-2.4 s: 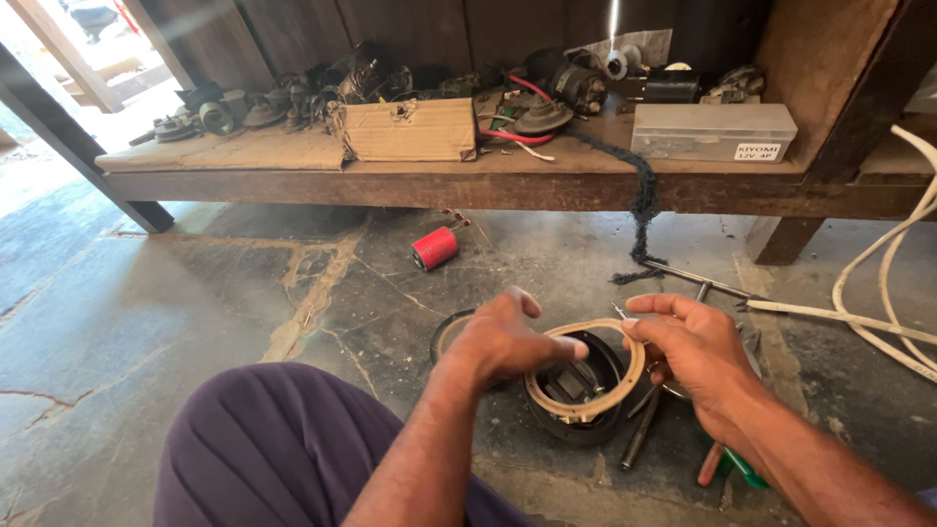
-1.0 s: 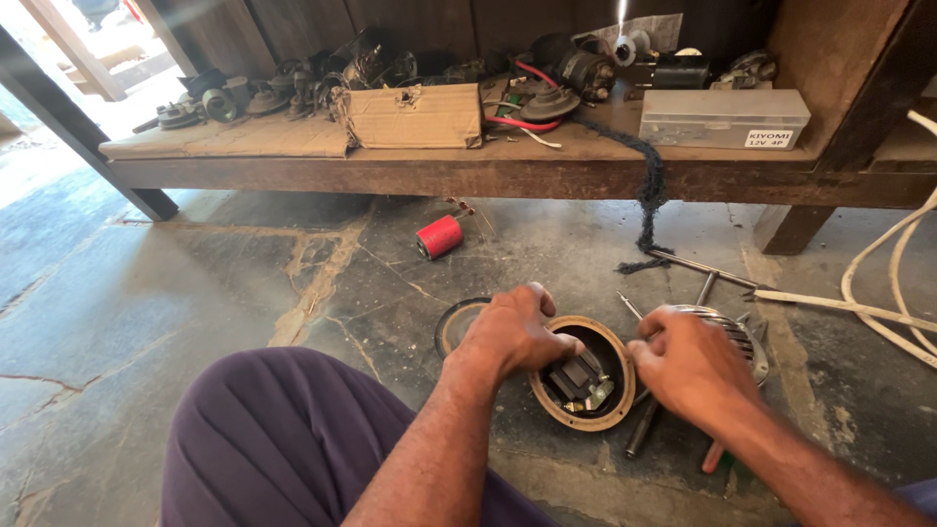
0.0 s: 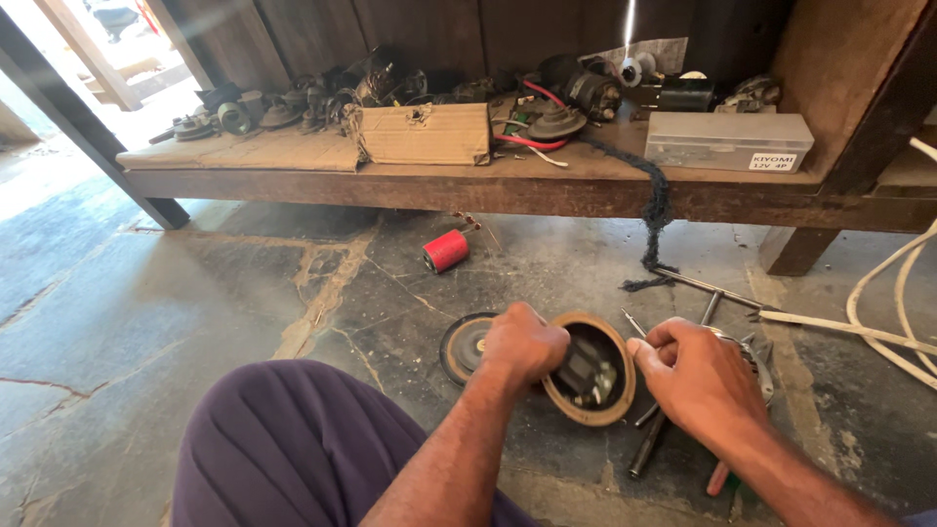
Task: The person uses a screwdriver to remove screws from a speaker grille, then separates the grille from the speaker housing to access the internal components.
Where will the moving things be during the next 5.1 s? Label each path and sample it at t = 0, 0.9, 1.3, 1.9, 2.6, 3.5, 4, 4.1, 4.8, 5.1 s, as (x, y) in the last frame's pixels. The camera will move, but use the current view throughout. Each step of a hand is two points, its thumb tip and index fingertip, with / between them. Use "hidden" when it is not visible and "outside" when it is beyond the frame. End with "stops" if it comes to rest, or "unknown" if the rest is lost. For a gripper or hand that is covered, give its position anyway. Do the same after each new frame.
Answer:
black round speaker housing: (589, 370) (609, 313) (611, 326) (536, 257) (528, 257) (525, 266) (544, 269) (550, 272) (555, 278) (542, 272)
tan gasket ring: (589, 369) (609, 311) (611, 326) (536, 255) (528, 256) (526, 264) (545, 269) (552, 272) (555, 277) (543, 272)
green-handled screwdriver: (738, 466) (738, 466) (738, 466) (738, 466) hidden (752, 313) (663, 307) (661, 306) (664, 308) (642, 317)
left hand: (552, 333)/(546, 336) (574, 275)/(605, 287) (576, 270)/(633, 286) (488, 236)/(536, 213) (470, 259)/(513, 227) (476, 239)/(511, 223) (486, 244)/(530, 228) (485, 234)/(537, 227) (504, 236)/(544, 229) (491, 235)/(529, 224)
right hand: (634, 347)/(653, 347) (663, 284)/(618, 306) (691, 260)/(612, 291) (668, 384)/(705, 386) (726, 433)/(726, 367) (731, 337)/(739, 304) (676, 330)/(662, 302) (676, 331)/(662, 305) (665, 323)/(656, 303) (648, 331)/(631, 306)

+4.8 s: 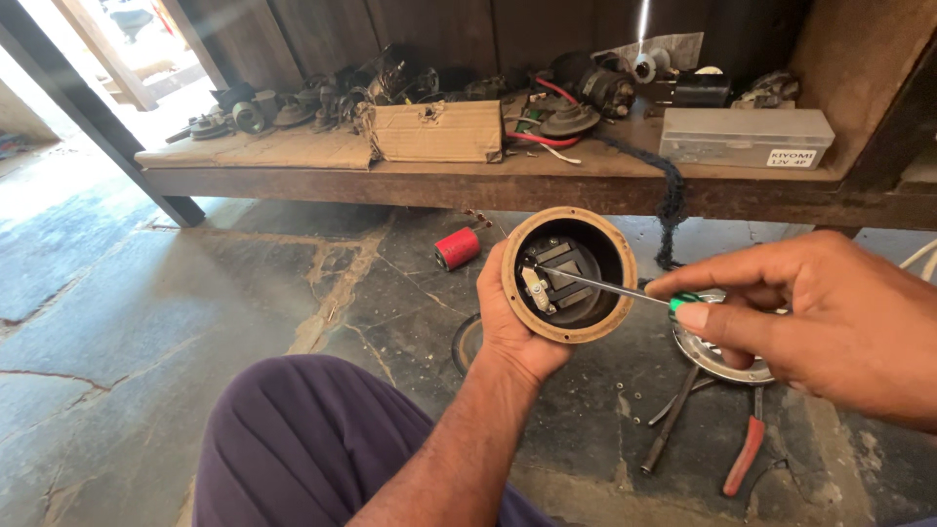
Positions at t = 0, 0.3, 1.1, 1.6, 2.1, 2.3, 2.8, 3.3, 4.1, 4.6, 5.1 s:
black round speaker housing: (568, 275) (556, 269) (528, 264) (551, 268) (529, 264) (531, 265) (531, 285) (574, 306) (627, 322) (652, 332) (691, 360)
tan gasket ring: (568, 275) (556, 269) (528, 264) (551, 268) (529, 264) (531, 263) (531, 275) (576, 291) (627, 300) hidden hidden
green-handled screwdriver: (681, 306) (659, 313) (607, 332) (654, 323) (596, 354) (593, 359) (640, 343) (695, 343) (704, 327) (733, 313) (752, 321)
left hand: (517, 234)/(557, 227) (503, 233)/(541, 222) (476, 240)/(509, 220) (498, 239)/(537, 224) (476, 242)/(512, 223) (477, 242)/(512, 225) (482, 262)/(527, 243) (531, 276)/(586, 266) (593, 297)/(663, 301) (619, 306)/(683, 354) (664, 402)/(671, 320)
right hand: (679, 321)/(670, 301) (662, 329)/(645, 304) (614, 350)/(602, 318) (656, 335)/(639, 309) (601, 372)/(594, 343) (593, 371)/(588, 335) (640, 361)/(641, 340) (658, 358)/(688, 327) (666, 337)/(678, 309) (682, 321)/(700, 302) (702, 330)/(717, 332)

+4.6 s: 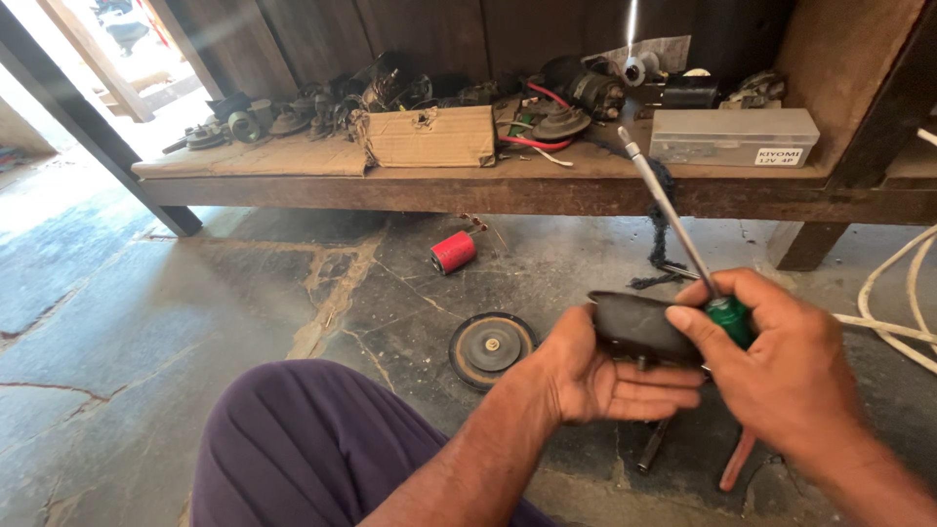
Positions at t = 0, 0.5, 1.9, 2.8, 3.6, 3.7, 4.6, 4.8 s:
black round speaker housing: (647, 331) (686, 358) (633, 356) (643, 357) stops
green-handled screwdriver: (723, 309) (744, 318) (789, 479) (823, 474) (767, 423) (820, 447) (834, 488) (838, 471)
left hand: (614, 306)/(679, 352) (661, 401)/(665, 319) (645, 383)/(612, 320) (654, 384)/(631, 331) (656, 383)/(631, 336) (655, 385)/(632, 334) (657, 390)/(628, 320) (659, 388)/(635, 325)
right hand: (676, 319)/(694, 300) (696, 328)/(711, 330) (794, 498)/(771, 459) (849, 460)/(796, 454) (831, 496)/(793, 439) (835, 507)/(794, 451) (831, 517)/(798, 454) (842, 462)/(794, 435)

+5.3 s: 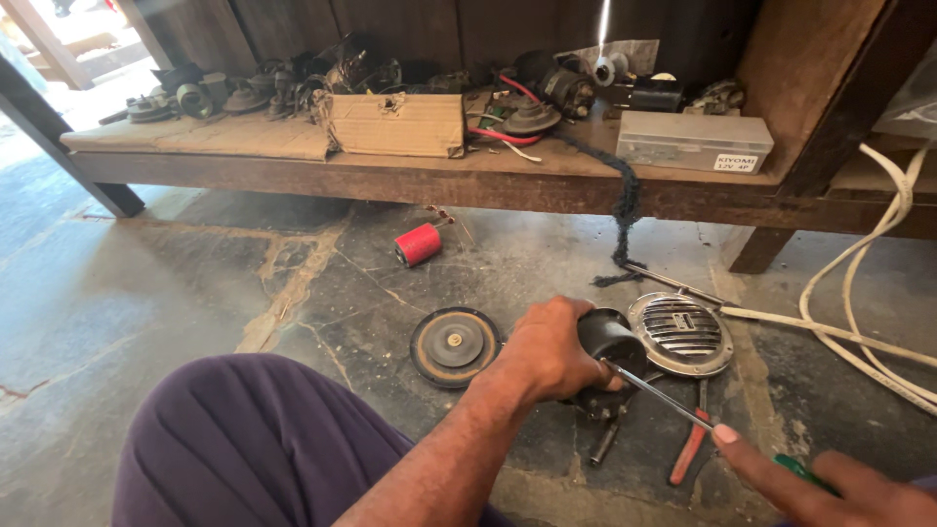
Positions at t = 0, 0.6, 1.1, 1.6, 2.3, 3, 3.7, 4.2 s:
green-handled screwdriver: (776, 458) (763, 471) (753, 461) (691, 425) (759, 474) (744, 484) (751, 489) (698, 443)
right hand: (772, 509)/(733, 445) (756, 480)/(725, 435) (760, 467)/(727, 431) (756, 512)/(721, 457) (745, 486)/(720, 435) (756, 476)/(725, 450) (752, 469)/(723, 445) (736, 485)/(709, 440)

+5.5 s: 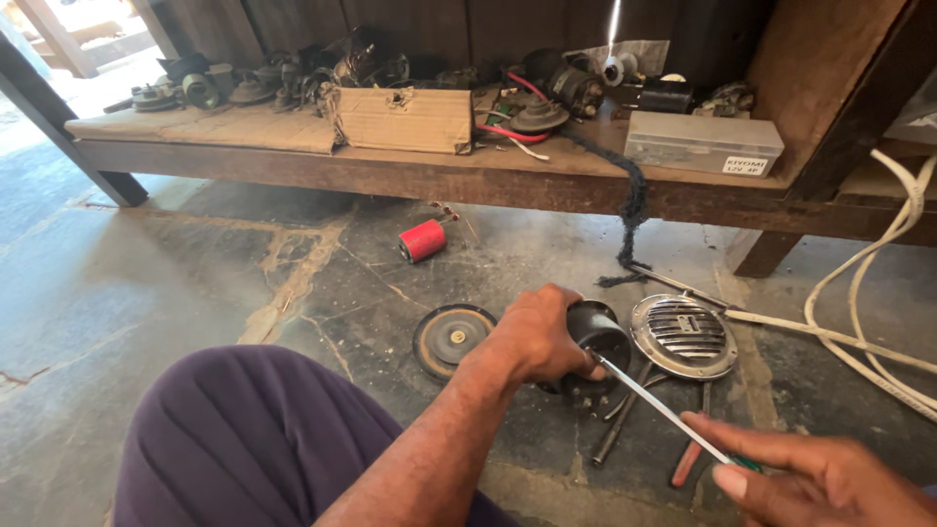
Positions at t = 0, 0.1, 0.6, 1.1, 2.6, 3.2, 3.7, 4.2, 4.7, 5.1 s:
green-handled screwdriver: (733, 464) (740, 469) (724, 461) (747, 466) (717, 461) (729, 475) (690, 424) (734, 465) (736, 470) (714, 461)
right hand: (724, 476)/(705, 442) (724, 498)/(698, 441) (734, 448)/(690, 456) (736, 508)/(709, 448) (709, 474)/(685, 418) (735, 450)/(691, 447) (742, 496)/(710, 429) (732, 445)/(705, 430) (728, 463)/(694, 445) (717, 464)/(689, 438)

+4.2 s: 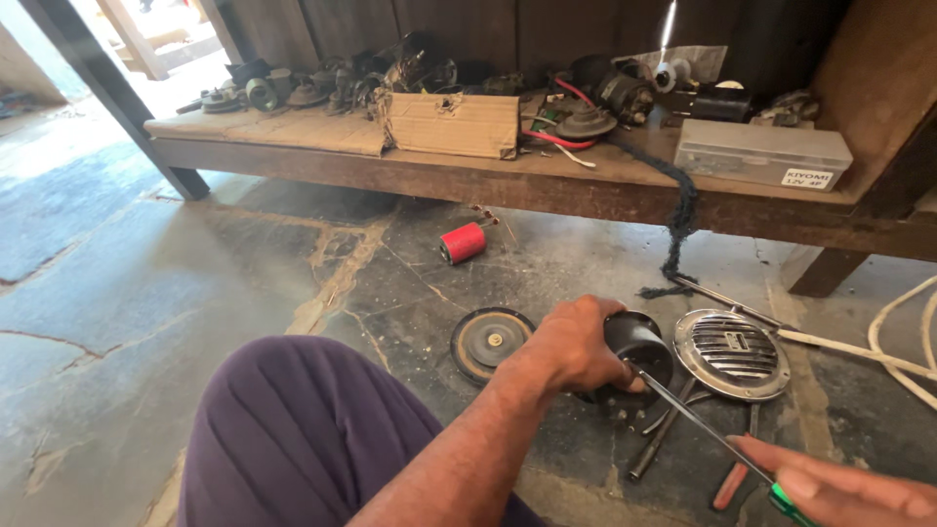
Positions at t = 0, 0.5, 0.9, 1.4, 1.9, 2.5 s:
green-handled screwdriver: (779, 493) (782, 499) (757, 488) (780, 493) (766, 476) (790, 491)
right hand: (778, 472)/(748, 454) (772, 490)/(734, 468) (760, 491)/(730, 461) (758, 505)/(741, 447) (782, 483)/(755, 456) (757, 451)/(736, 473)

